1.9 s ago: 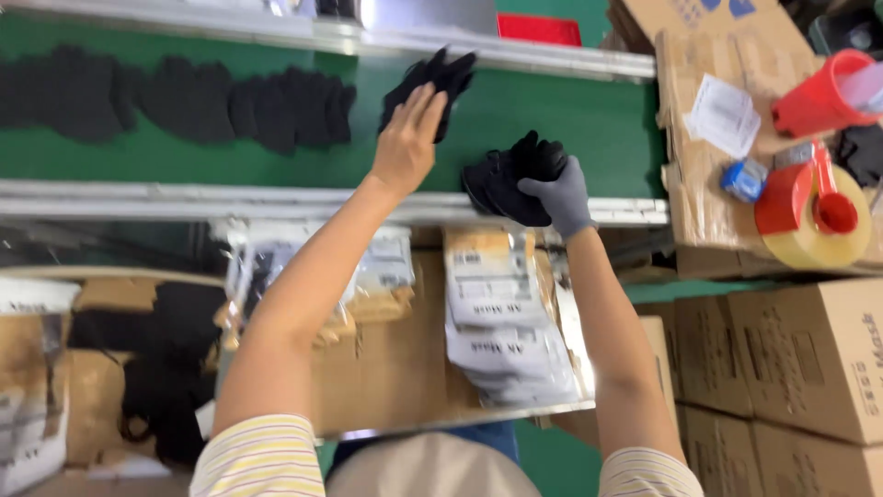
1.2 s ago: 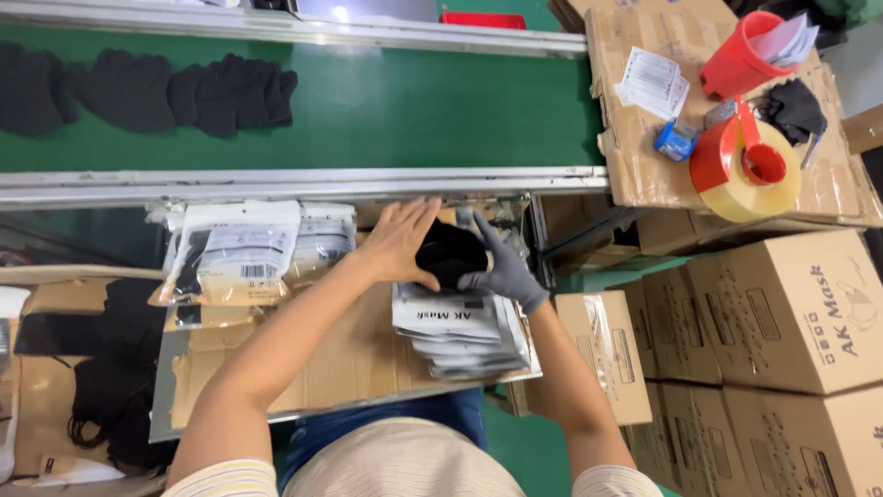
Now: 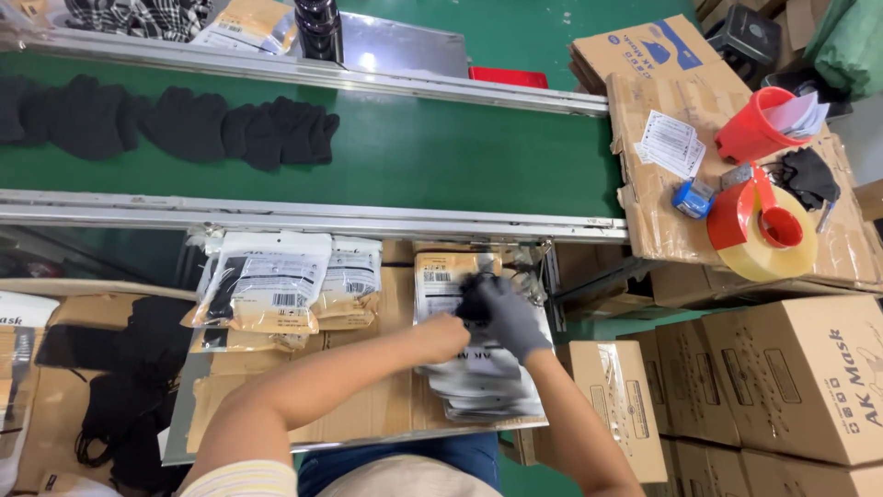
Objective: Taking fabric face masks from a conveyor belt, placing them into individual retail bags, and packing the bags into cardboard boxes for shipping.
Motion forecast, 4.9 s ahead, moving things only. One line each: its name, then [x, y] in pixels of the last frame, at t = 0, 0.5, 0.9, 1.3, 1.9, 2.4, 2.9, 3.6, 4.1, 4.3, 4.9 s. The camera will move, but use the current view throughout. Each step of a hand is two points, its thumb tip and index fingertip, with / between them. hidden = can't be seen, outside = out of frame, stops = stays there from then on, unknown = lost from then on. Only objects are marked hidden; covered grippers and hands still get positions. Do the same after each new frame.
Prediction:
stack of black fabric masks: [477, 300] [478, 296] [526, 321] [505, 351] [502, 324] hidden hidden hidden hidden hidden hidden
AK Mask retail bag: [448, 290] [446, 292] [454, 295] [461, 297] [465, 328] [433, 409] [406, 324] [319, 276] stops
stack of black fabric masks: [280, 133] [280, 133] [280, 133] [280, 133] [280, 133] [280, 133] [280, 133] [280, 133] outside [310, 36] [373, 126]
left hand: [451, 340]/[456, 331] [461, 333]/[464, 328] [479, 345]/[486, 334] [490, 325]/[490, 321] [500, 375]/[505, 340] [473, 402]/[477, 401] [391, 280]/[400, 268] [253, 196]/[221, 135] [269, 148]/[268, 114] [323, 181]/[320, 147] [370, 187]/[369, 141]
right hand: [487, 319]/[489, 275] [492, 307]/[481, 276] [530, 327]/[528, 295] [504, 339]/[501, 323] [485, 373]/[490, 348] [457, 430]/[455, 400] [459, 368]/[459, 367] [515, 176]/[538, 194] [460, 130]/[470, 125] [390, 154]/[424, 136] [420, 189]/[431, 167]

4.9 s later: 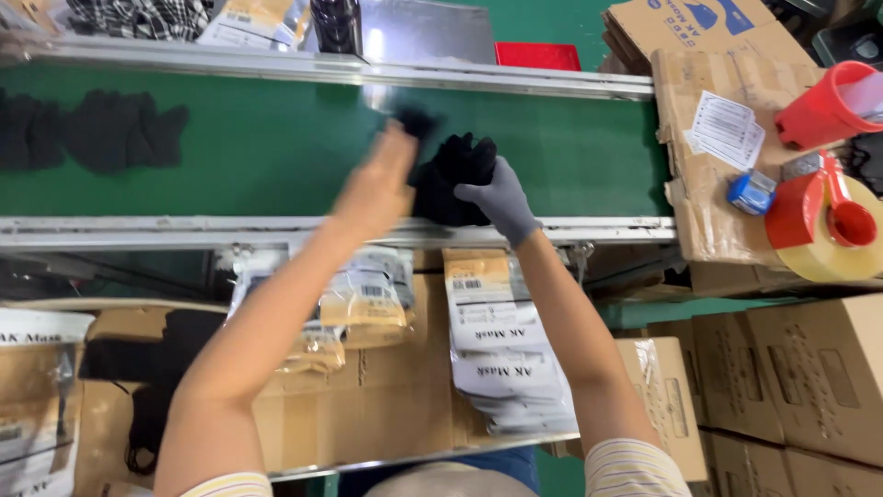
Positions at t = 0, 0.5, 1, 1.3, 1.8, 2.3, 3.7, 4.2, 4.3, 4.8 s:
stack of black fabric masks: [453, 179] [553, 328] [526, 333] [510, 326] [527, 348] [527, 338] [588, 363] [481, 430] hidden hidden
AK Mask retail bag: [491, 300] [491, 300] [491, 300] [491, 300] [491, 300] [487, 290] [493, 325] [478, 445] [447, 439] [480, 402]
left hand: [405, 186]/[404, 136] [512, 315]/[489, 216] [493, 326]/[499, 240] [480, 312]/[481, 245] [489, 313]/[507, 243] [501, 342]/[498, 341] [520, 355]/[527, 336] [532, 407]/[538, 387] [524, 428]/[517, 424] [503, 381]/[489, 371]
right hand: [459, 186]/[469, 158] [526, 300]/[560, 243] [498, 318]/[528, 243] [494, 310]/[511, 254] [510, 310]/[511, 273] [517, 323]/[510, 280] [539, 362]/[530, 343] [479, 462]/[468, 419] [459, 450]/[454, 421] [486, 389]/[483, 378]

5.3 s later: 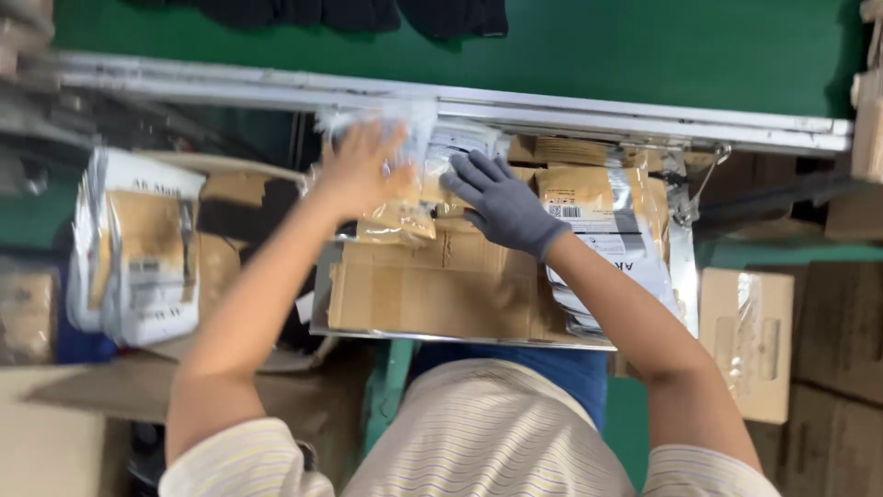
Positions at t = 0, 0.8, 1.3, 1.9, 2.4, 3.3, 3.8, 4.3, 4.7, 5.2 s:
AK Mask retail bag: [379, 159] hidden hidden hidden hidden hidden [387, 117] stops
sealed AK Mask cardboard box: [742, 342] [621, 277] [639, 313] [600, 222] [675, 298] hidden hidden hidden hidden hidden
open AK Mask cardboard box: hidden outside outside outside outside [693, 444] [697, 317] [714, 317] [731, 316] [731, 316]
stack of black fabric masks: [453, 17] [453, 17] [453, 17] [453, 17] [453, 17] [453, 17] [453, 17] [453, 17] outside outside
left hand: [399, 154]/[364, 102] [611, 229]/[606, 177] [664, 294]/[670, 258] [623, 256]/[636, 223] unknown
right hand: [463, 217]/[448, 173] [617, 361]/[581, 358] [572, 277]/[570, 259] [565, 177]/[579, 161] [577, 450]/[574, 434] [675, 464]/[678, 468] [672, 295]/[693, 286] [698, 77]/[719, 90] [625, 14]/outside [551, 28]/[595, 3]

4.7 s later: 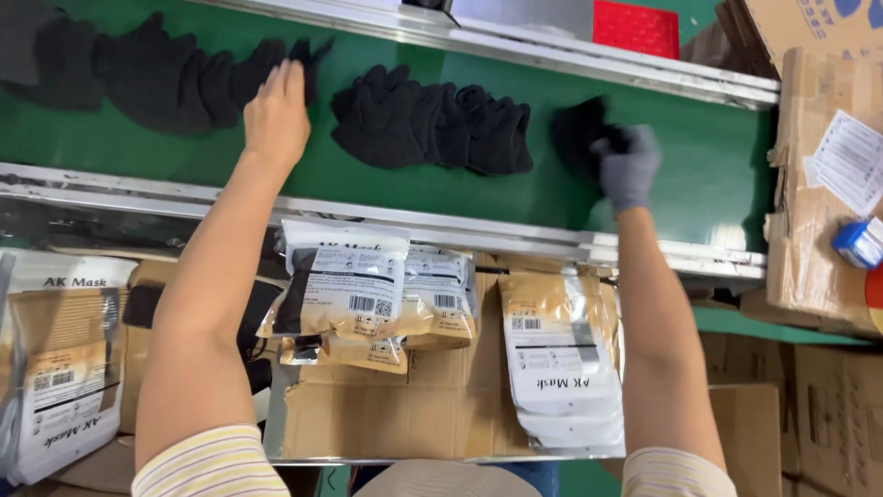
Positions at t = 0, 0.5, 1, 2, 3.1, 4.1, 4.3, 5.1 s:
stack of black fabric masks: [586, 138] [524, 146] [575, 282] [571, 416] [567, 421] outside outside [585, 399]
AK Mask retail bag: [556, 338] [556, 338] [556, 338] [556, 338] [517, 329] [520, 394] [521, 409] [537, 369]
left hand: [303, 99]/[305, 70] [469, 163]/[471, 123] [487, 210]/[500, 162] [514, 371]/[551, 303] [530, 374]/[529, 371] unknown
right hand: [598, 140]/[614, 127] [518, 146]/[566, 126] [565, 241]/[583, 212] [537, 397]/[553, 333] [570, 371]/[562, 342] [569, 426]/[579, 409] [575, 426]/[569, 415] [548, 405]/[548, 390]

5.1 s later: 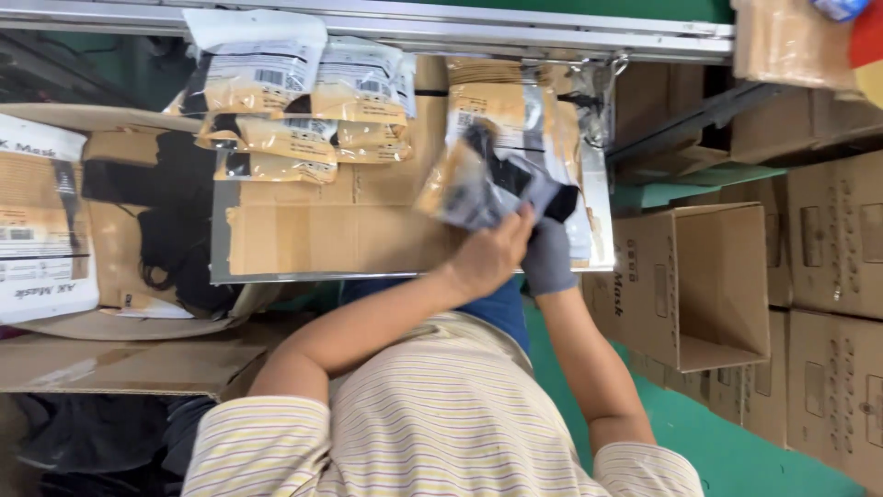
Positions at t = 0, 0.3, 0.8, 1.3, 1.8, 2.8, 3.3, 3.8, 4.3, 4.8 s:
AK Mask retail bag: [252, 66] [252, 66] [252, 66] [252, 66] [239, 60] [218, 60] [508, 72] [638, 281] [606, 204] [606, 204]
open AK Mask cardboard box: [690, 286] [690, 286] [690, 286] [690, 286] [690, 286] [690, 286] [690, 286] [690, 286] [655, 300] [624, 241]
stack of black fabric masks: [524, 179] [490, 292] hidden hidden hidden hidden hidden hidden hidden hidden
AK Mask retail bag: [486, 179] [428, 295] [472, 239] [433, 117] [342, 55] [321, 73] [576, 161] [657, 342] [625, 307] [602, 257]
left hand: [516, 235]/[522, 200] [493, 270]/[491, 252] [495, 209]/[483, 208] [397, 43]/[384, 51] [252, 81]/[232, 106] [242, 79]/[207, 72] [517, 81]/[509, 36] [639, 291]/[637, 250] [623, 226]/[628, 211] [575, 183]/[582, 162]
right hand: [507, 232]/[507, 220] [466, 303]/[461, 285] [492, 220]/[492, 208] [455, 131]/[471, 97] [361, 46]/[357, 60] [338, 75]/[343, 65] [598, 178]/[615, 153] [665, 357]/[680, 358] [586, 322]/[584, 304] [613, 227]/[597, 235]

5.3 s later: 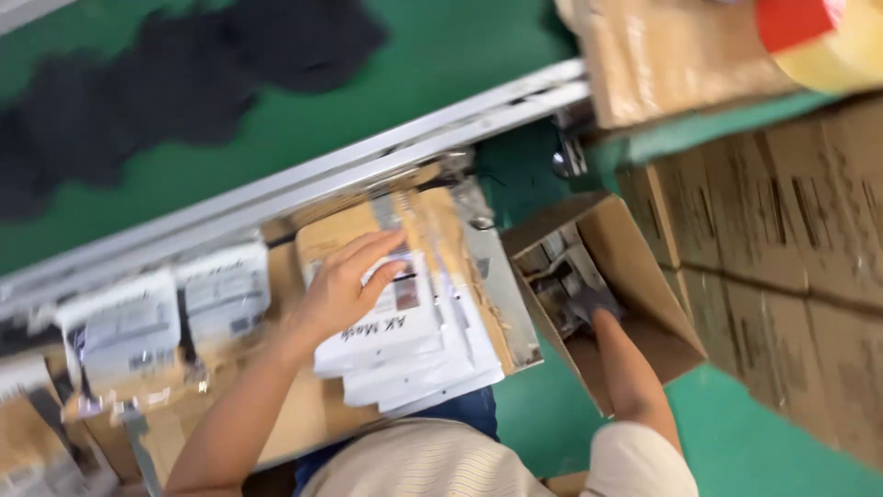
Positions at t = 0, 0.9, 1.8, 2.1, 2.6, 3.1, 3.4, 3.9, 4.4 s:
stack of black fabric masks: [304, 34] outside [262, 52] [182, 122] [324, 258] [341, 223] [361, 257] [351, 294] [369, 383]
AK Mask retail bag: [370, 283] [370, 283] [370, 283] [370, 283] [370, 283] [370, 283] [371, 223] [368, 230] [364, 232]
left hand: [398, 267]/[399, 235] [162, 79]/[124, 27] [222, 57]/[204, 13] [273, 136]/[247, 81] [374, 285]/[338, 170] [359, 261]/[316, 188] [401, 281]/[401, 279] [388, 272]/[391, 259] [365, 257]/[370, 244]
right hand: [566, 296]/[576, 292] outside [303, 41]/[321, 2] [257, 181]/[267, 96] [345, 274]/[375, 166] [397, 219]/[382, 172] [405, 263]/[400, 231] [420, 262]/[421, 222] [401, 366]/[367, 327]

